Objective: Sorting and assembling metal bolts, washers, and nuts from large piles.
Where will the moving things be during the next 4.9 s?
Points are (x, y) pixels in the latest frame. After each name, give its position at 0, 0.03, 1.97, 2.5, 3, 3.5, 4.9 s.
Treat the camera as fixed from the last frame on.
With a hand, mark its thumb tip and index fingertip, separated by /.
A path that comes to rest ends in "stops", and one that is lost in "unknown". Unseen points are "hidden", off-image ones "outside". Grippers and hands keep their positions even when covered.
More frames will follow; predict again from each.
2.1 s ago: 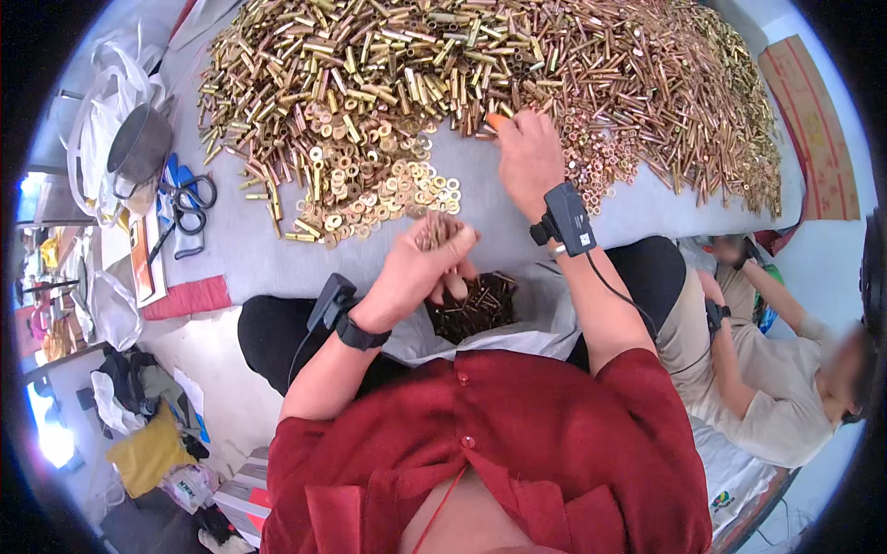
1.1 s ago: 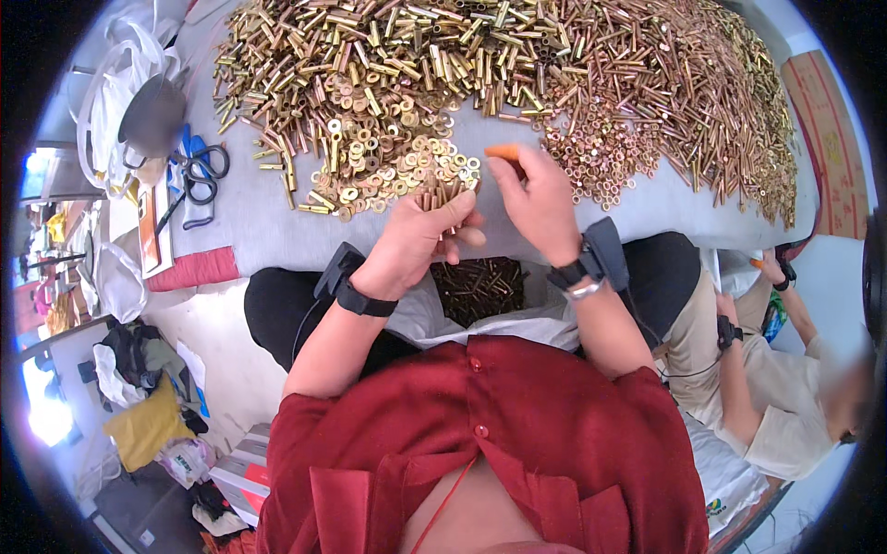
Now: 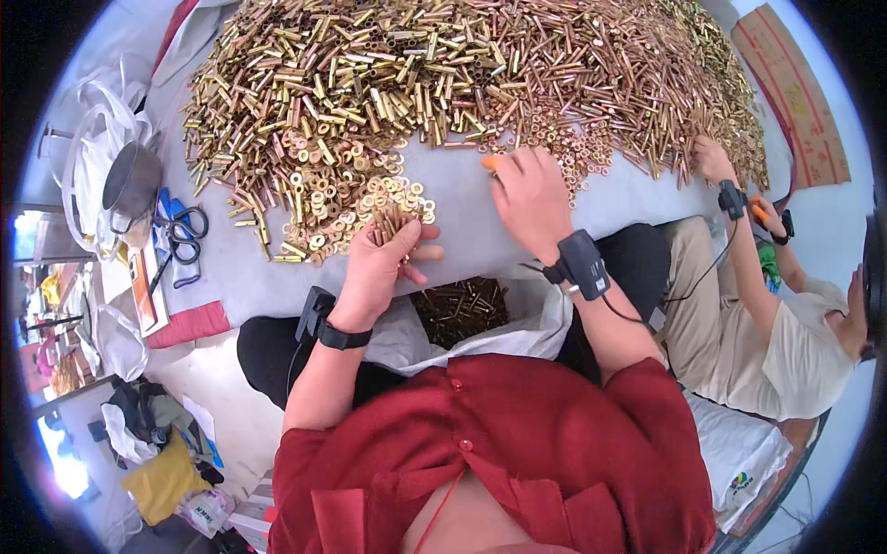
bunch of metal bolts: (388, 226) (393, 224) (406, 237) (410, 237) (414, 237) (409, 227) (396, 227)
left hand: (417, 222)/(423, 222) (418, 221)/(423, 220) (437, 233)/(431, 230) (438, 231)/(432, 225) (441, 231)/(435, 223) (435, 225)/(433, 220) (414, 220)/(429, 222)
right hand: (496, 184)/(491, 166) (502, 175)/(497, 160) (447, 224)/(454, 211) (454, 217)/(451, 207) (457, 216)/(455, 205) (444, 208)/(440, 205) (463, 167)/(453, 152)

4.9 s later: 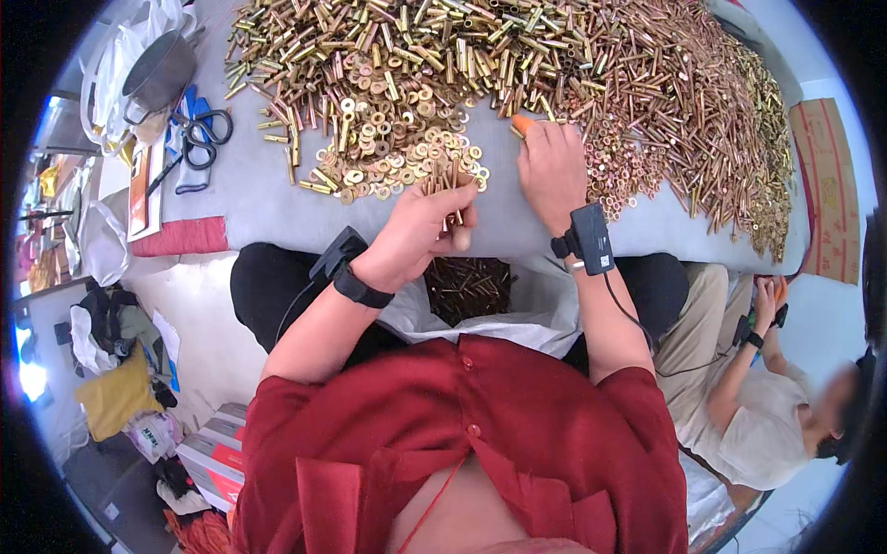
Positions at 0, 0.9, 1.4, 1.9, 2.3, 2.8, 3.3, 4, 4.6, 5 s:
bunch of metal bolts: (446, 186) (458, 193) (443, 185) (422, 165) (440, 177) (443, 177) (449, 188) (453, 192) (454, 193) (445, 175)
brass-colored bolt sleeve: hidden (486, 196) (492, 193) hidden hidden hidden (475, 183) (474, 182) (474, 183) (479, 173)
left hand: (469, 184)/(481, 191) (489, 212)/(487, 207) (476, 195)/(479, 195) (453, 170)/(457, 170) (471, 188)/(477, 188) (471, 184)/(469, 182) (478, 195)/(473, 189) (476, 192)/(471, 187) (476, 191)/(472, 186) (477, 181)/(474, 175)
right hand: (525, 146)/(520, 128) (523, 191)/(511, 179) (502, 200)/(501, 183) (487, 177)/(495, 165) (487, 195)/(489, 186) (550, 165)/(562, 156) (503, 194)/(496, 178) (498, 189)/(503, 175) (493, 189)/(508, 179) (500, 164)/(498, 156)

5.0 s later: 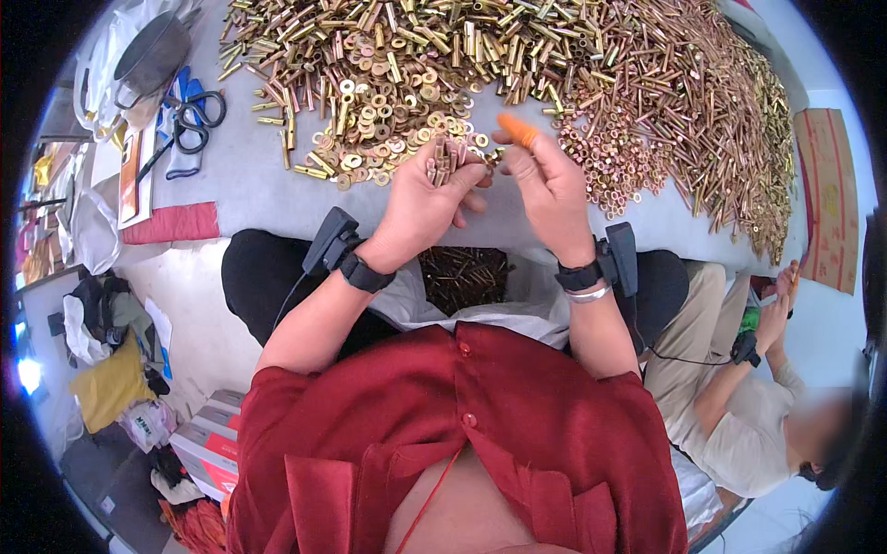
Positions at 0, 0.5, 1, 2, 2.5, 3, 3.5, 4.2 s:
bunch of metal bolts: (445, 162) (442, 156) (478, 208) (447, 169) (441, 165) (437, 165) (437, 163) (454, 185)
brass-colored bolt sleeve: (481, 161) (476, 156) (514, 227) hidden hidden hidden hidden hidden
brass-colored bolt sleeve: hidden hidden (554, 97) (489, 172) (480, 163) (475, 163) (470, 162) (475, 171)
small hex nut: (495, 157) (489, 153) (524, 232) hidden hidden hidden hidden hidden
left hand: (479, 168)/(476, 163) (470, 160)/(474, 164) (503, 216)/(498, 208) (483, 185)/(482, 184) (474, 170)/(477, 167) (473, 172)/(481, 175) (470, 167)/(471, 167) (478, 186)/(471, 179)
right hand: (504, 153)/(502, 143) (579, 144)/(502, 142) (551, 113)/(556, 109) (507, 177)/(508, 157) (508, 157)/(509, 153) (487, 194)/(492, 174) (558, 139)/(566, 133) (498, 178)/(505, 170)

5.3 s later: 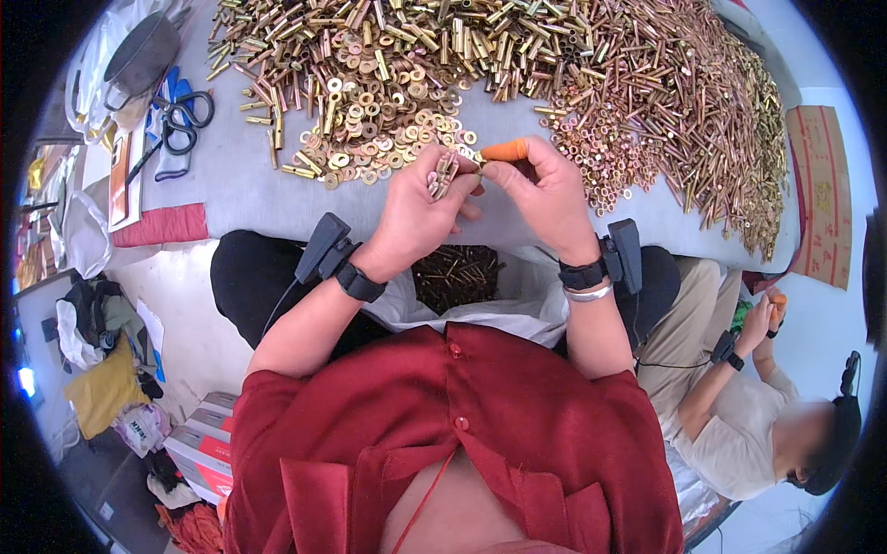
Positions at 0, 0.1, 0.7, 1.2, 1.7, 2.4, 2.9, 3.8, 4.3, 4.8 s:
bunch of metal bolts: (442, 176) (442, 174) (448, 184) (439, 172) (433, 163) (442, 167) (443, 181) (430, 173) stops
brass-colored bolt sleeve: (468, 166) (470, 167) (477, 175) (484, 175) (478, 170) hidden hidden hidden hidden hidden
brass-colored bolt sleeve: hidden hidden hidden hidden hidden (512, 133) (481, 179) (459, 172) stops
left hand: (472, 178)/(469, 171) (473, 179)/(470, 172) (479, 184)/(474, 176) (475, 176)/(477, 170) (470, 171)/(477, 169) (471, 179)/(465, 175) (475, 196)/(472, 193) (462, 178)/(460, 177) (458, 170)/(460, 172) (461, 167)/(459, 166)
right hand: (493, 171)/(491, 157) (494, 173)/(490, 159) (502, 180)/(502, 164) (524, 157)/(490, 154) (543, 158)/(500, 166) (535, 144)/(526, 128) (515, 179)/(499, 165) (479, 174)/(484, 167) (536, 184)/(550, 174) (553, 186)/(559, 176)

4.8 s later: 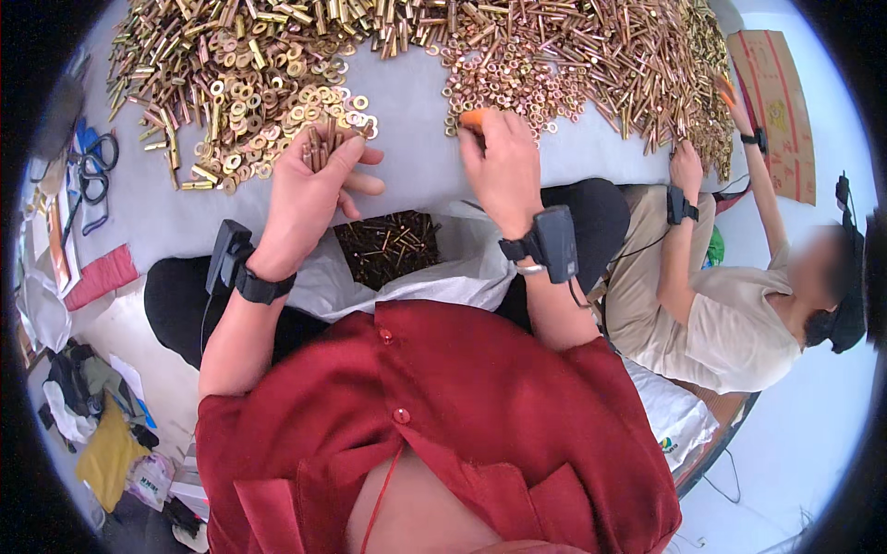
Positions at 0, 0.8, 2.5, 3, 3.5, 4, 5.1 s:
bunch of metal bolts: (323, 147) (346, 162) (336, 139) (332, 148) (308, 132) (329, 143) (330, 139)
brass-colored bolt sleeve: hidden hidden (401, 48) (394, 112) (344, 115) (361, 137) (366, 129)
left hand: (356, 137)/(357, 136) (380, 154)/(373, 148) (363, 140)/(366, 131) (368, 146)/(370, 142) (335, 125)/(352, 125) (358, 141)/(368, 135) (360, 138)/(358, 134)
right hand: (468, 134)/(473, 122) (393, 136)/(404, 126) (394, 61)/(407, 37) (400, 113)/(399, 98) (370, 101)/(381, 91) (378, 136)/(381, 126) (388, 120)/(387, 95)

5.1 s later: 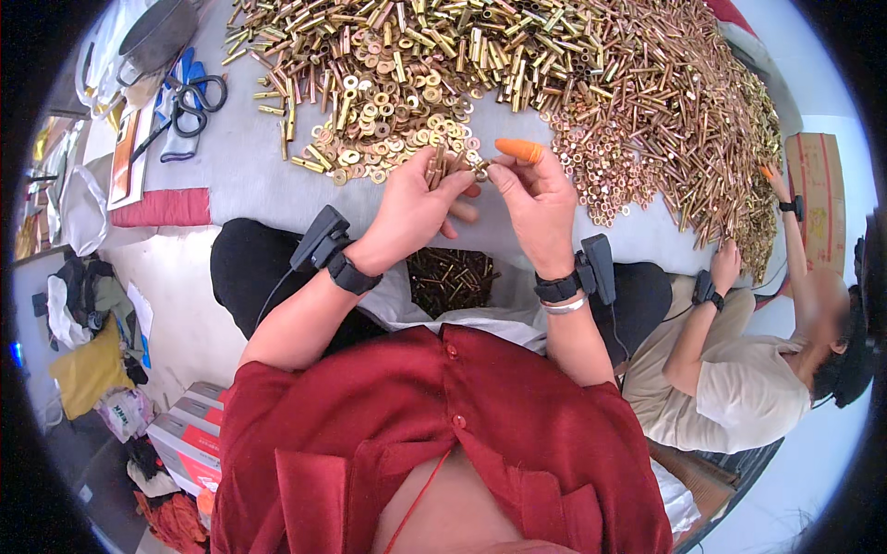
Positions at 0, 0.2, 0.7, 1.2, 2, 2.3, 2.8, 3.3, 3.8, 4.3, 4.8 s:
bunch of metal bolts: (439, 168) (447, 174) (445, 183) (452, 181) (478, 173) (441, 158) (467, 211) (453, 178) (428, 152) (421, 151) (430, 154)
brass-colored bolt sleeve: (474, 169) (475, 178) (466, 177) (470, 171) (473, 162) (475, 158) (494, 225) hidden hidden hidden hidden
small hex nut: (486, 163) (487, 171) (483, 175) (482, 168) (483, 158) (483, 154) (505, 230) hidden hidden hidden hidden
left hand: (468, 176)/(464, 170) (472, 183)/(466, 175) (474, 183)/(466, 179) (479, 179)/(471, 174) (501, 180)/(499, 178) (470, 169)/(471, 167) (491, 216)/(494, 207) (476, 192)/(469, 178) (453, 152)/(460, 155) (446, 152)/(455, 157) (455, 154)/(462, 152)
right hand: (497, 168)/(501, 146) (495, 175)/(497, 150) (488, 176)/(500, 167) (490, 169)/(506, 168) (526, 174)/(514, 159) (571, 159)/(500, 156) (542, 157)/(535, 162) (471, 24)/outside (499, 93)/(505, 69) (424, 34)/(435, 14) (495, 69)/(503, 57)

